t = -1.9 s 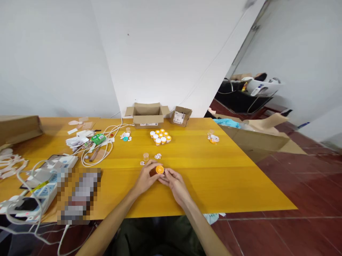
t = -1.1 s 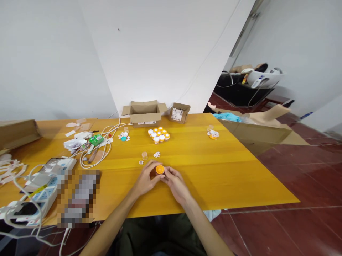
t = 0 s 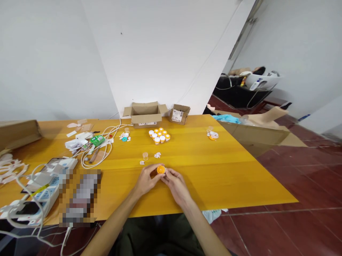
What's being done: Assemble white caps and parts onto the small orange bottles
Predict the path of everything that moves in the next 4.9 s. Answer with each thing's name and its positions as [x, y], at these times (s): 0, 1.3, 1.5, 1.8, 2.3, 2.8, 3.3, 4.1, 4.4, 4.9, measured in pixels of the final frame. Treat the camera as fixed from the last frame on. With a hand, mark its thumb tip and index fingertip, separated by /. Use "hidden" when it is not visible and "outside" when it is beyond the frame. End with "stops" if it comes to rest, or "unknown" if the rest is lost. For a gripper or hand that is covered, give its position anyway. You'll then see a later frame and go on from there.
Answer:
small white plastic part: [142, 163] [142, 163] [142, 163] [142, 163] [142, 163] [142, 163] [143, 163] [161, 155] stops
left hand: [164, 174]/[165, 166] [162, 175]/[164, 174] [161, 175]/[164, 175] [160, 175]/[163, 173] [159, 173]/[161, 166] [147, 166]/[150, 160] [143, 164]/[144, 164] [164, 158]/[163, 156] stops
right hand: [166, 170]/[163, 171] [159, 172]/[160, 178] [159, 173]/[163, 180] [164, 167]/[168, 172] [158, 158]/[154, 157] [161, 153]/[158, 156] [162, 152]/[162, 155] [162, 154]/[161, 155] stops

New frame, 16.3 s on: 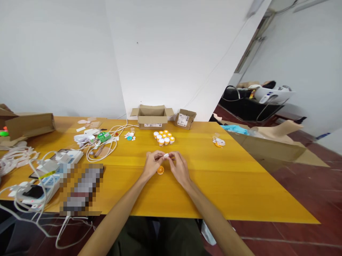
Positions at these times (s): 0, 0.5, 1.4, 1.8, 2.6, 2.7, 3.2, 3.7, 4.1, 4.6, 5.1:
orange round base: [160, 170] [160, 170] [160, 170] [160, 170] [160, 170] [160, 170] [161, 168] [161, 166] [162, 164] stops
small white plastic part: [166, 156] [166, 155] [166, 156] [166, 156] [167, 156] [167, 156] [174, 152] [172, 152] [169, 155] [165, 160] hidden
white perforated plastic disc: [166, 156] [166, 155] [166, 156] [166, 156] [167, 156] [167, 156] [174, 152] [172, 152] [169, 155] [165, 160] hidden
white perforated plastic disc: [166, 156] [167, 155] [167, 156] [167, 156] [168, 156] [168, 156] [174, 152] [172, 152] [169, 155] [165, 160] [164, 160]
left hand: [167, 158]/[166, 157] [168, 157]/[166, 157] [167, 158]/[165, 157] [167, 158]/[166, 157] [166, 158]/[165, 158] [166, 158]/[165, 158] [168, 172]/[170, 161] [164, 171]/[171, 164] [165, 171]/[168, 158] [165, 167]/[167, 157] [166, 167]/[167, 157]
right hand: [168, 157]/[166, 157] [169, 157]/[166, 157] [167, 157]/[164, 157] [166, 156]/[164, 157] [166, 156]/[165, 157] [167, 156]/[165, 157] [174, 151]/[172, 152] [173, 151]/[171, 152] [168, 154]/[167, 154] [164, 159]/[160, 160] [163, 160]/[158, 161]

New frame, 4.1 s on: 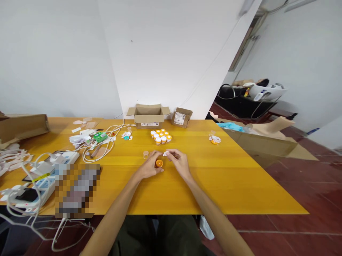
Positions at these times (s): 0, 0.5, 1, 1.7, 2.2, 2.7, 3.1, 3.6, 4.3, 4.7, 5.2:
small clear plastic cup: [146, 154] [146, 154] [146, 154] [146, 154] [146, 154] [144, 155] [157, 145] [161, 156] [165, 158] stops
right hand: [165, 153]/[164, 153] [161, 158]/[157, 159] [160, 159]/[155, 160] [160, 158]/[156, 161] [162, 157]/[157, 157] [140, 157]/[141, 155] [153, 148]/[152, 147] [161, 158]/[155, 157] [164, 160]/[162, 159] [165, 160]/[165, 156] [166, 159]/[165, 156]

